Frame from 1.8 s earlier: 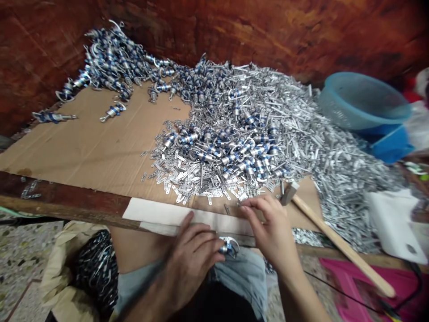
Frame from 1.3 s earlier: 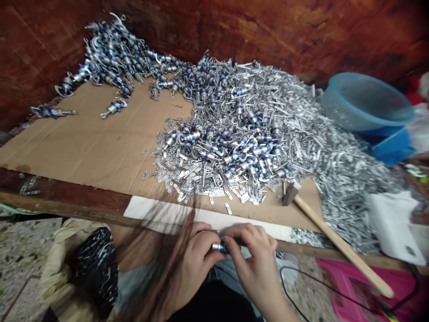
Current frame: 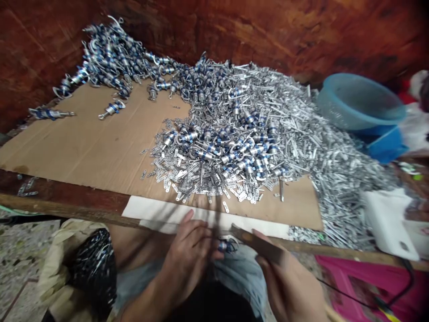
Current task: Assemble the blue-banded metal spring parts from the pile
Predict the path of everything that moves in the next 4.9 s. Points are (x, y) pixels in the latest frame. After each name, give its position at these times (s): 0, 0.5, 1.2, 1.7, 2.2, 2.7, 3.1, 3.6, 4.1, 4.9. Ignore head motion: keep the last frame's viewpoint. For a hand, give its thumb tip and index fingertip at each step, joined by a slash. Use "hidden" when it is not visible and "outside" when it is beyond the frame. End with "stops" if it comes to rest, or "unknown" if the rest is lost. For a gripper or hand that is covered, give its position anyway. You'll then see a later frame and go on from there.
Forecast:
wooden-handled hammer: (285, 273) (347, 244) (336, 234) (336, 234) (336, 234) (336, 234) (336, 234) (336, 234) (336, 234) (317, 245)
blue-banded metal spring part: (225, 246) (225, 245) (221, 244) (227, 251) (225, 261) (226, 250) (225, 245) (226, 244) (224, 244) (227, 244)
right hand: (253, 259)/(244, 234) (309, 200)/(309, 190) (236, 237)/(232, 239) (240, 251)/(236, 251) (237, 252)/(231, 256) (232, 234)/(230, 231) (231, 233)/(224, 239) (226, 192)/(229, 195) (233, 237)/(226, 242) (297, 223)/(291, 219)

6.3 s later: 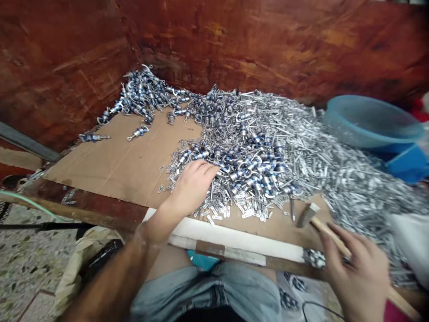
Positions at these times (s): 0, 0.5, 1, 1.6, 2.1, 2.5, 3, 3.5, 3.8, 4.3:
blue-banded metal spring part: hidden (192, 206) (195, 240) (199, 238) (199, 236) (191, 245) (220, 268) (231, 266) (228, 270) (233, 266)
left hand: (210, 178)/(218, 174) (197, 206)/(197, 201) (195, 242)/(192, 238) (193, 243)/(200, 237) (195, 240)/(200, 234) (187, 253)/(196, 248) (219, 273)/(233, 265) (226, 267)/(231, 268) (228, 270)/(234, 272) (230, 270)/(234, 256)
right hand: (324, 235)/(327, 223) (253, 214)/(249, 210) (255, 180)/(253, 180) (217, 189)/(212, 190) (296, 139)/(332, 125) (212, 220)/(211, 220) (229, 279)/(231, 293) (247, 270)/(242, 268) (245, 270)/(238, 267) (241, 257)/(241, 259)

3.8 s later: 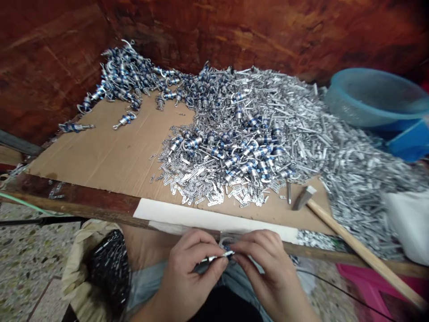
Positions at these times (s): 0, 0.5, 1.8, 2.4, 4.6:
blue-banded metal spring part: (222, 255) (228, 249) (225, 251) (227, 247) hidden
left hand: (222, 255)/(228, 256) (225, 254)/(229, 240) (224, 246)/(227, 247) (226, 248)/(227, 245) unknown
right hand: (238, 254)/(231, 251) (236, 240)/(236, 243) (233, 249)/(223, 241) (255, 223)/(261, 227) unknown

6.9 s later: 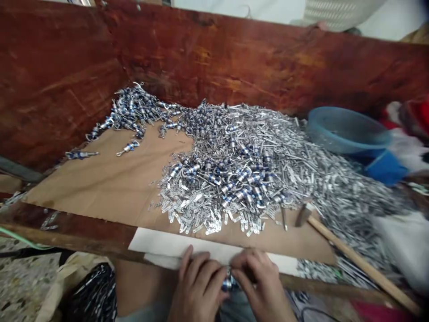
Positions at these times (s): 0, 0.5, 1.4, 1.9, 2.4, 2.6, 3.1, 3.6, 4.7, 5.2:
wooden-handled hammer: (352, 255) (352, 255) (352, 255) (352, 255) (352, 255) (352, 255) (352, 255) (359, 268) (326, 307) (324, 262)
left hand: (228, 288)/(227, 272) (226, 283)/(227, 272) (231, 284)/(228, 284) (232, 285)/(230, 283) (229, 285)/(230, 287) (230, 285)/(230, 286) (227, 284)/(230, 288) (230, 286)/(228, 287) (228, 284)/(228, 287) (227, 284)/(231, 285)
right hand: (235, 267)/(233, 270) (237, 230)/(222, 219) (249, 255)/(240, 256) (240, 268)/(236, 274) (231, 272)/(233, 272) (231, 270)/(228, 273) (222, 268)/(221, 274) (315, 228)/(320, 226) (279, 250)/(272, 237) (241, 223)/(241, 223)

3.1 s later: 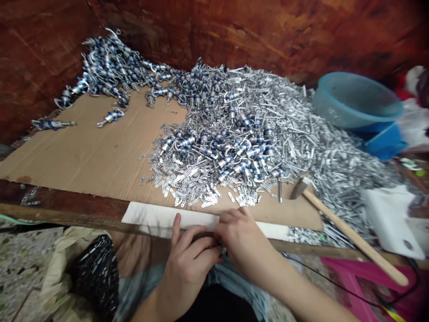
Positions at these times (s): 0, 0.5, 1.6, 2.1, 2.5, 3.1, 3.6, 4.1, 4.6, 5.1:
wooden-handled hammer: (346, 230) (346, 234) (315, 266) (317, 230) stops
left hand: (223, 251)/(225, 254) (225, 252)/(223, 253) (224, 251)/(223, 252) (222, 251)/(226, 251) (218, 250)/(222, 244) (217, 251)/(221, 260) (220, 256)/(221, 242) (218, 252)/(219, 243) (218, 250)/(218, 249) (218, 252)/(220, 251)
right hand: (217, 236)/(216, 242) (309, 200)/(314, 199) (274, 221)/(267, 209) (238, 197)/(237, 196) (230, 260)/(226, 266) (235, 254)/(228, 253) (227, 238)/(227, 239) (226, 208)/(227, 212) (223, 236)/(216, 242) (225, 239)/(225, 242)

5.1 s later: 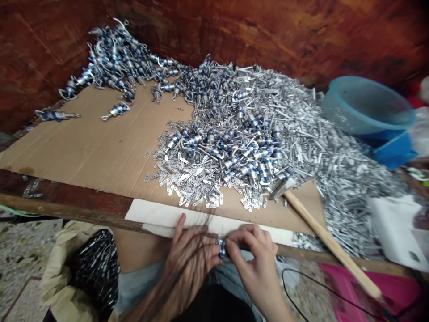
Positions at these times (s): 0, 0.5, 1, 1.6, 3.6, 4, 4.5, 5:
wooden-handled hammer: (324, 236) (324, 236) (326, 238) (290, 282) (333, 236) stops
blue-banded metal spring part: hidden hidden hidden hidden (229, 204) (211, 237) (213, 246) (225, 256)
left hand: (222, 254)/(224, 253) (219, 252)/(222, 250) (221, 251)/(220, 250) (223, 255)/(223, 252) (149, 251)/(146, 242) (202, 246)/(211, 233) (210, 252)/(214, 232) (216, 253)/(223, 253)
right hand: (229, 240)/(228, 244) (226, 241)/(228, 240) (291, 199)/(296, 201) (265, 267)/(250, 249) (233, 209)/(230, 195) (225, 206)/(218, 202) (224, 236)/(229, 241) (236, 258)/(236, 248)

